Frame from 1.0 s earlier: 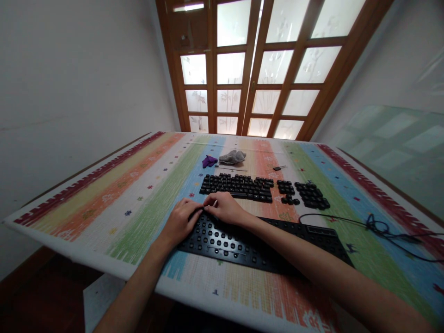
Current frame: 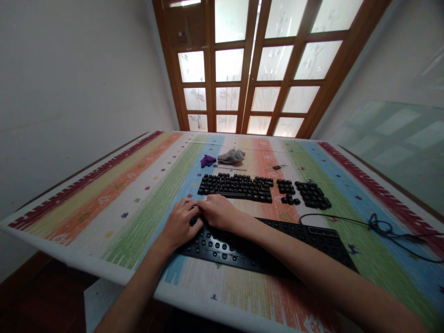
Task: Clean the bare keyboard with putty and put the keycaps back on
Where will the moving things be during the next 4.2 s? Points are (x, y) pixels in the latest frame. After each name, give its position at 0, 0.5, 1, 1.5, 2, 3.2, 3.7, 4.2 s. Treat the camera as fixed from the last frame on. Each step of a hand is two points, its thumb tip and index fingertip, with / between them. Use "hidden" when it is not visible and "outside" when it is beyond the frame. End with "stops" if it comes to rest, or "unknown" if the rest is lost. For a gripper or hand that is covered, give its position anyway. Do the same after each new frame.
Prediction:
black keycap: hidden hidden hidden hidden (219, 173) (205, 205) (207, 210) (206, 212)
left hand: (199, 217)/(203, 216) (203, 218)/(204, 219) (204, 217)/(203, 219) (202, 216)/(203, 217) (201, 215)/(203, 216) (201, 216)/(205, 207) (202, 217)/(206, 213) (202, 216)/(207, 211)
right hand: (203, 211)/(201, 210) (204, 211)/(201, 211) (217, 188)/(214, 189) (220, 175)/(220, 178) (219, 173)/(220, 177) (208, 203)/(206, 202) (210, 210)/(207, 210) (211, 213)/(208, 216)

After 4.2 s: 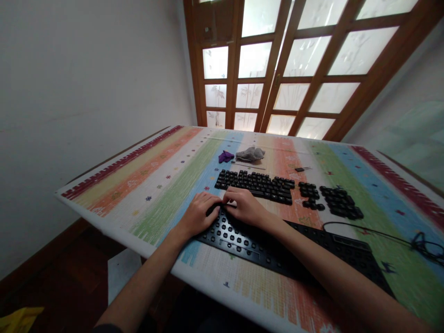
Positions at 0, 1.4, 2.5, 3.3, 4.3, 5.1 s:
right hand: (228, 206)/(225, 208) (227, 205)/(223, 205) (225, 206)/(224, 203) (225, 206)/(223, 203) (242, 168)/(243, 170) (242, 167)/(243, 170)

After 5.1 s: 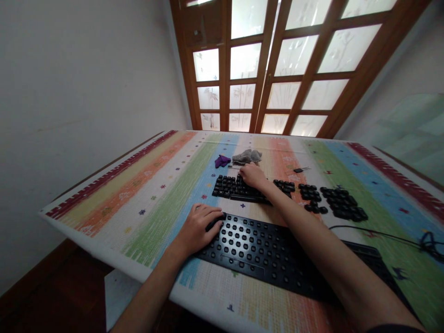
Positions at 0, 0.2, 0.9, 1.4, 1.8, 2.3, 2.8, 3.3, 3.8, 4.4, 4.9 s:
black keycap: (240, 173) (240, 172) (238, 171) (237, 171) (230, 205) (229, 210) (229, 212) stops
right hand: (240, 172)/(241, 175) (239, 172)/(240, 174) (240, 175)/(238, 174) (237, 172)/(237, 173) (231, 201)/(231, 205) (229, 210)/(231, 214) (228, 212)/(230, 214) (229, 215)/(230, 215) (230, 217)/(232, 217) (230, 216)/(230, 218) (231, 219)/(230, 221)

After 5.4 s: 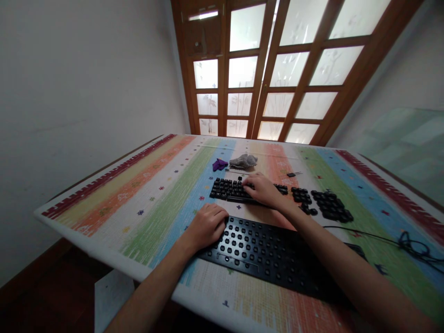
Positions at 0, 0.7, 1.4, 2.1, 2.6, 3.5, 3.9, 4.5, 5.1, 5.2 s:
black keycap: (240, 179) (239, 178) (236, 195) (231, 215) (231, 218) (231, 218) (230, 217) (231, 218) hidden hidden
right hand: (245, 187)/(241, 188) (240, 178)/(241, 179) (236, 197)/(236, 196) (233, 222)/(230, 217) (232, 222)/(231, 220) (233, 219)/(231, 219) (232, 219)/(232, 217) (233, 220)/(232, 219) (250, 180)/(246, 182) (251, 179)/(247, 181)

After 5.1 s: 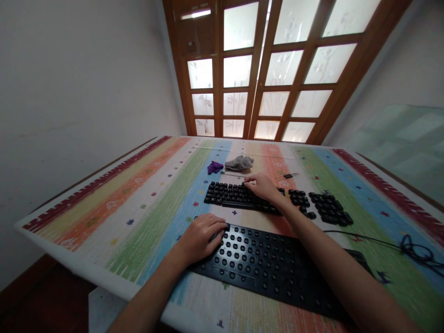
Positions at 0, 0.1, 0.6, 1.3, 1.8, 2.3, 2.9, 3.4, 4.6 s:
black keycap: (244, 183) (244, 183) (244, 182) (243, 181) (239, 214) (236, 228) (235, 227) (234, 226) (238, 223)
left hand: (223, 232)/(229, 229) (223, 232)/(230, 229) (224, 233)/(230, 232) (224, 233)/(229, 231) (225, 233)/(227, 233) (227, 234)/(232, 231) (227, 235)/(233, 230) (227, 236)/(235, 227) (228, 238)/(236, 223)
right hand: (246, 183)/(242, 185) (247, 182)/(243, 184) (245, 182)/(244, 184) (244, 182)/(243, 184) (241, 215)/(240, 217) (238, 231)/(237, 234) (237, 229)/(235, 232) (238, 227)/(236, 230) (239, 222)/(239, 223)

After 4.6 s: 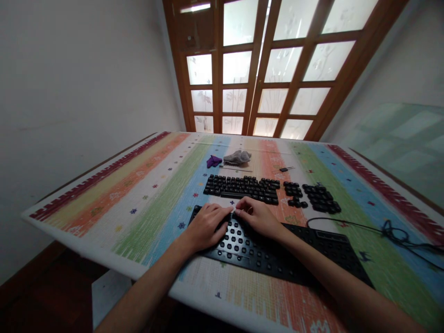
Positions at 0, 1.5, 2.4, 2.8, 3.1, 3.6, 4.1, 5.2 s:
black keycap: hidden hidden (244, 175) (242, 173) (242, 173) (241, 206) (239, 212) (241, 216)
left hand: (226, 223)/(234, 210) (232, 229)/(238, 221) (231, 229)/(235, 225) (232, 228)/(235, 225) (231, 228)/(234, 226) (230, 226)/(239, 215) (235, 221)/(242, 210) (237, 221)/(242, 219)
right hand: (236, 210)/(236, 211) (242, 197)/(242, 199) (246, 176)/(243, 178) (244, 175)/(241, 176) (243, 175)/(241, 176) (243, 206)/(242, 205) (242, 217)/(240, 213) (245, 219)/(244, 218)

